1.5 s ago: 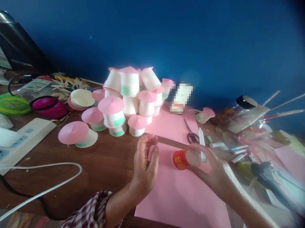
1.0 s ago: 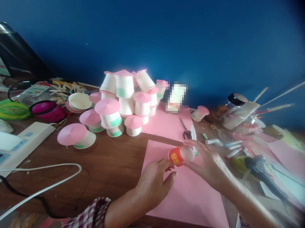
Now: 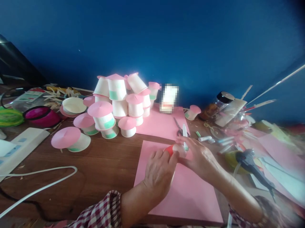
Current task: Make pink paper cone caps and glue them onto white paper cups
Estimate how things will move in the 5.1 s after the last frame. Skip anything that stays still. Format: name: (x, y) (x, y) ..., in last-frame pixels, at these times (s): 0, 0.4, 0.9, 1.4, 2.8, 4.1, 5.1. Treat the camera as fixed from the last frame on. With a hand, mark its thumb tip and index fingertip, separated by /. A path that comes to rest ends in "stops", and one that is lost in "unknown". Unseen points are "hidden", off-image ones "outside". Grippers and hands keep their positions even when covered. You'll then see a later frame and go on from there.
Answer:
red paper cup: (173, 151) (172, 153) (174, 154) (170, 156) (171, 158) (174, 153) (174, 153)
white marker with green end: (185, 134) (184, 136) (191, 126) (156, 143) (152, 145) (160, 137) (178, 136)
left hand: (169, 162)/(176, 153) (168, 167)/(175, 152) (167, 171)/(178, 154) (166, 171)/(176, 157) (167, 170)/(176, 156) stops
right hand: (177, 155)/(177, 139) (177, 154)/(177, 140) (190, 130)/(183, 122) (154, 142)/(159, 145) (151, 150)/(159, 149) (158, 133)/(161, 138) (179, 133)/(179, 139)

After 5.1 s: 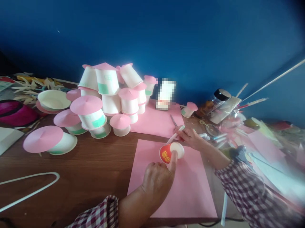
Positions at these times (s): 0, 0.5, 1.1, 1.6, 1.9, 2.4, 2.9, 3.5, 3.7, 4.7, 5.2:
red paper cup: (171, 153) (172, 152) (175, 154) (177, 154) (177, 156) (178, 157) (180, 159) (180, 159) (180, 158) stops
white marker with green end: (175, 135) (189, 142) (197, 163) (194, 175) (191, 183) (194, 191) (173, 191) (164, 176) (164, 175) (180, 184) (193, 172)
left hand: (164, 168)/(174, 151) (161, 167)/(176, 149) (165, 166)/(173, 149) (168, 165)/(173, 148) (169, 166)/(174, 150) (169, 165)/(174, 150) (171, 162)/(175, 150) (170, 163)/(175, 150) stops
right hand: (177, 131)/(176, 137) (187, 142)/(184, 143) (199, 164)/(194, 161) (195, 179)/(192, 173) (190, 186)/(187, 179) (191, 196)/(188, 187) (174, 202)/(169, 190) (165, 186)/(161, 180) (165, 185)/(161, 179) (183, 188)/(177, 178) (196, 176)/(190, 169)

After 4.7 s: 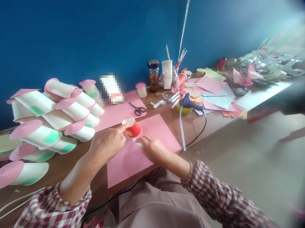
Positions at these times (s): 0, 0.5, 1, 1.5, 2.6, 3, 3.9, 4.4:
white marker with green end: (139, 144) (147, 131) (150, 125) (154, 118) (141, 107) (137, 108) (136, 112) (141, 113)
left hand: (120, 134)/(126, 125) (120, 135)/(126, 124) (120, 134)/(126, 124) (126, 133)/(129, 125) (132, 131)/(129, 123) (130, 132)/(128, 124) unknown
right hand: (142, 145)/(136, 142) (149, 132)/(146, 131) (151, 126)/(148, 125) (153, 118)/(153, 119) (139, 105)/(142, 110) (136, 108)/(139, 111) (134, 112)/(137, 115) (140, 113)/(143, 116)

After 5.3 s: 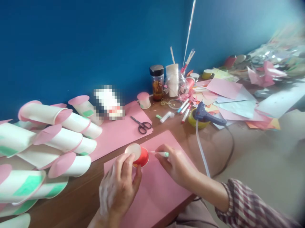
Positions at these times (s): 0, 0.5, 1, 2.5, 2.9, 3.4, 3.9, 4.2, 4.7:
red paper cup: (137, 155) (137, 156) (136, 157) (136, 157) (137, 157) (136, 156) (93, 143) (93, 144) (79, 160)
white marker with green end: (160, 154) (160, 166) (158, 173) (150, 182) (158, 172) (174, 161) (181, 162) (179, 171) (170, 171)
pink paper sheet: (152, 181) (152, 181) (152, 181) (152, 181) (152, 181) (152, 181) (152, 181) (150, 181) (142, 181)
left hand: (137, 165)/(134, 154) (132, 164)/(134, 156) (131, 165)/(134, 156) (133, 164)/(134, 156) (133, 164)/(135, 156) (137, 163)/(133, 157) (99, 149)/(72, 133) (98, 149)/(76, 133) (86, 166)/(57, 151)
right hand: (158, 154)/(158, 155) (158, 166)/(158, 167) (158, 174)/(157, 174) (147, 184)/(146, 179) (156, 174)/(154, 171) (175, 160)/(173, 159) (181, 160)/(179, 159) (181, 164)/(179, 172) (174, 166)/(170, 168)

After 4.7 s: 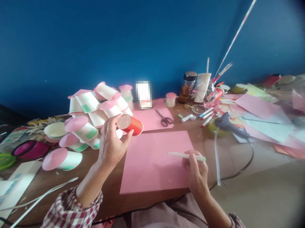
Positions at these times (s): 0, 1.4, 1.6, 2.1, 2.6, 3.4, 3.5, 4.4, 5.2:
red paper cup: (130, 125) (151, 136) (161, 139) stops
white marker with green end: (187, 156) (185, 169) (192, 170) (194, 166) (182, 134) (176, 129) stops
pink paper sheet: (158, 161) (148, 168) stops
left hand: (132, 131)/(122, 114) (150, 140)/(146, 125) (159, 143)/(158, 127) (161, 146)/(157, 127) (137, 146)/(134, 132) (141, 166)/(144, 165) stops
right hand: (192, 152)/(186, 155) (178, 179)/(172, 170) (183, 179)/(178, 169) (186, 176)/(181, 168) (167, 148)/(171, 135) (162, 142)/(166, 132) stops

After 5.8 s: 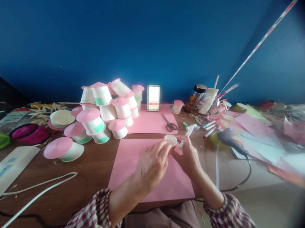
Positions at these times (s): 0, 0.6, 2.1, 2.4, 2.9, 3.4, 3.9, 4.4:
red paper cup: (171, 142) (169, 142) (163, 146) (162, 146) (162, 147) (163, 146) (165, 144) (165, 143)
white marker with green end: (186, 137) (188, 136) (152, 134) (152, 134) (151, 134) (151, 133) (157, 131) (164, 128)
right hand: (172, 148)/(176, 139) (175, 149)/(177, 138) (149, 136)/(155, 137) (149, 136)/(155, 137) (147, 136)/(156, 138) (148, 136)/(154, 138) (153, 130)/(158, 134) (162, 126)/(166, 132)

